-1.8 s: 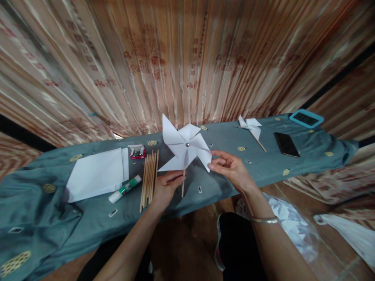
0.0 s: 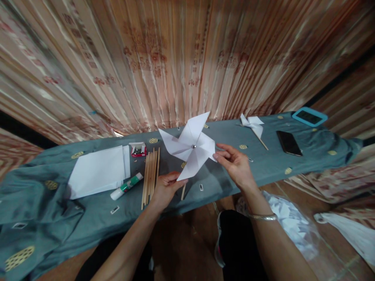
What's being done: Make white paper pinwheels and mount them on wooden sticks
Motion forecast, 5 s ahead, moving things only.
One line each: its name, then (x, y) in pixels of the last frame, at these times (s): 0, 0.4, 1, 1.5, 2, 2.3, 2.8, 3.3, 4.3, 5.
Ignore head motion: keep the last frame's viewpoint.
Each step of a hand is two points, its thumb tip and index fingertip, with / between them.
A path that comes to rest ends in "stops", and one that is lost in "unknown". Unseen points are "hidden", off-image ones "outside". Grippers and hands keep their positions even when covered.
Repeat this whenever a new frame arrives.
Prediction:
white paper pinwheel on a wooden stick: (193, 148) (188, 145) (188, 145) (191, 148) (191, 146) (185, 143) (185, 144) (181, 140) (204, 121) (252, 118)
left hand: (190, 180)/(189, 178) (187, 177)/(185, 173) (186, 176)/(186, 174) (188, 180)/(187, 178) (188, 179)/(186, 175) (185, 175)/(183, 171) (183, 175)/(183, 172) (184, 172)/(182, 168) (184, 170)/(182, 165) (186, 175)/(184, 171)
right hand: (213, 155)/(215, 146) (202, 164)/(202, 153) (184, 178)/(184, 166) (221, 147)/(226, 140) (214, 154)/(218, 146) (204, 161)/(206, 153) (182, 175)/(188, 165) (184, 171)/(184, 166) (205, 163)/(205, 166) (259, 142)/(261, 144)

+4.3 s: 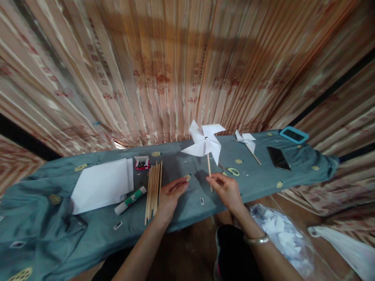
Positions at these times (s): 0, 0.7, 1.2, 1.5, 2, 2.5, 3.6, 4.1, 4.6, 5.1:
white paper pinwheel on a wooden stick: (206, 140) (247, 136) (244, 140) stops
square white paper sheet: (102, 184) (102, 184) (102, 184) (102, 184) (102, 184) (102, 184) (98, 190) (97, 187) (141, 166) (200, 172)
left hand: (189, 185)/(187, 180) (191, 189)/(188, 185) (192, 195)/(189, 191) (191, 197)/(189, 194) (185, 199)/(189, 198) (176, 200)/(175, 183) (162, 199)/(160, 179) (162, 197)/(160, 179) (162, 197)/(152, 176) (192, 198)/(184, 176)
right hand: (207, 177)/(207, 180) (253, 157)/(255, 160) (251, 157)/(255, 158) (247, 152)/(254, 159) (226, 166)/(225, 165) (132, 190)/(132, 185) (112, 192)/(116, 198) (111, 190)/(114, 193) (160, 164)/(164, 167) (217, 174)/(217, 177)

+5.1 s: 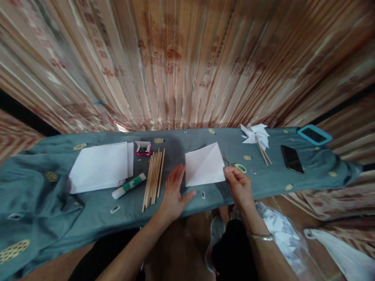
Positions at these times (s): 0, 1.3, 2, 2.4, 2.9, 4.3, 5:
square white paper sheet: (204, 165) (198, 176) (195, 173) (180, 179) (182, 184) (205, 169) (194, 166)
square white paper sheet: hidden hidden (193, 163) (185, 166) (185, 168) (105, 166) (104, 166)
left hand: (193, 190)/(186, 167) (185, 188)/(188, 187) (181, 184)/(182, 165) (170, 182)/(173, 168) (170, 186)/(174, 171) (82, 188)/(99, 175) (160, 190)/(159, 173)
right hand: (224, 169)/(222, 172) (222, 227)/(216, 230) (206, 183)/(208, 190) (187, 187)/(194, 194) (185, 188)/(192, 196) (225, 169)/(228, 176) (206, 193)/(199, 188)

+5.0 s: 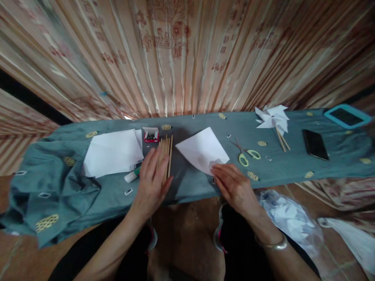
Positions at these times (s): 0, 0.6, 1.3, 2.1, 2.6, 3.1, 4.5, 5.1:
square white paper sheet: (203, 150) (200, 162) (193, 160) (192, 160) (192, 160) (196, 161) stops
left hand: (169, 174)/(168, 155) (190, 175)/(193, 171) (200, 191)/(203, 174) (201, 192)/(201, 172) (201, 192)/(200, 172) (203, 192)/(199, 172) (185, 198)/(185, 178) (188, 195)/(188, 176)
right hand: (216, 177)/(209, 172) (215, 175)/(213, 167) (206, 158)/(203, 152) (202, 157)/(200, 150) (201, 161)/(201, 149) (222, 164)/(226, 151) (200, 187)/(193, 176) (214, 167)/(215, 156)

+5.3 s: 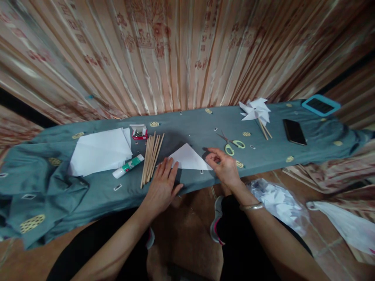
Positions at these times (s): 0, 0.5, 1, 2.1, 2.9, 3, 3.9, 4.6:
square white paper sheet: (188, 158) (190, 159) (195, 152) (196, 167) (185, 159) (185, 160) (181, 162) (181, 162)
left hand: (180, 182)/(178, 163) (181, 167)/(179, 149) (187, 164)/(191, 160) (180, 175)/(185, 173) (171, 170)/(172, 179) (171, 172)/(170, 181) (194, 192)/(194, 169) (194, 193)/(193, 169)
right hand: (208, 158)/(207, 149) (204, 167)/(202, 154) (210, 163)/(207, 155) (212, 176)/(204, 172) (195, 155)/(197, 161) (195, 155)/(199, 162) (190, 155)/(194, 159) (189, 155)/(194, 159)

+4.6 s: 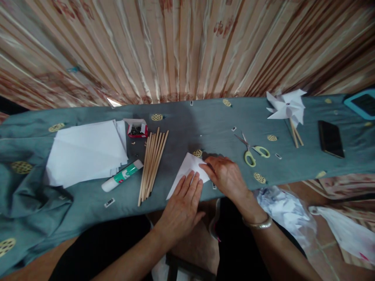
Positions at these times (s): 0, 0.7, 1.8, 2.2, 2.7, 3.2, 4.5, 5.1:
square white paper sheet: (189, 170) (195, 169) (191, 169) (194, 169) (219, 185) (193, 160) (186, 160) (174, 150)
green-handled scissors: (250, 150) (250, 150) (250, 150) (250, 150) (250, 150) (249, 148) (214, 197) (234, 198)
left hand: (203, 210)/(204, 182) (201, 206)/(203, 183) (164, 228)/(165, 212) (165, 235)/(155, 200) (206, 211)/(198, 193) (176, 175)/(172, 165) (160, 165)/(162, 156) (154, 160)/(152, 149)
right hand: (201, 164)/(204, 167) (227, 169)/(236, 152) (213, 172)/(215, 159) (221, 174)/(219, 171) (255, 191)/(250, 184) (246, 155)/(252, 144) (224, 212)/(210, 190) (244, 216)/(224, 192)

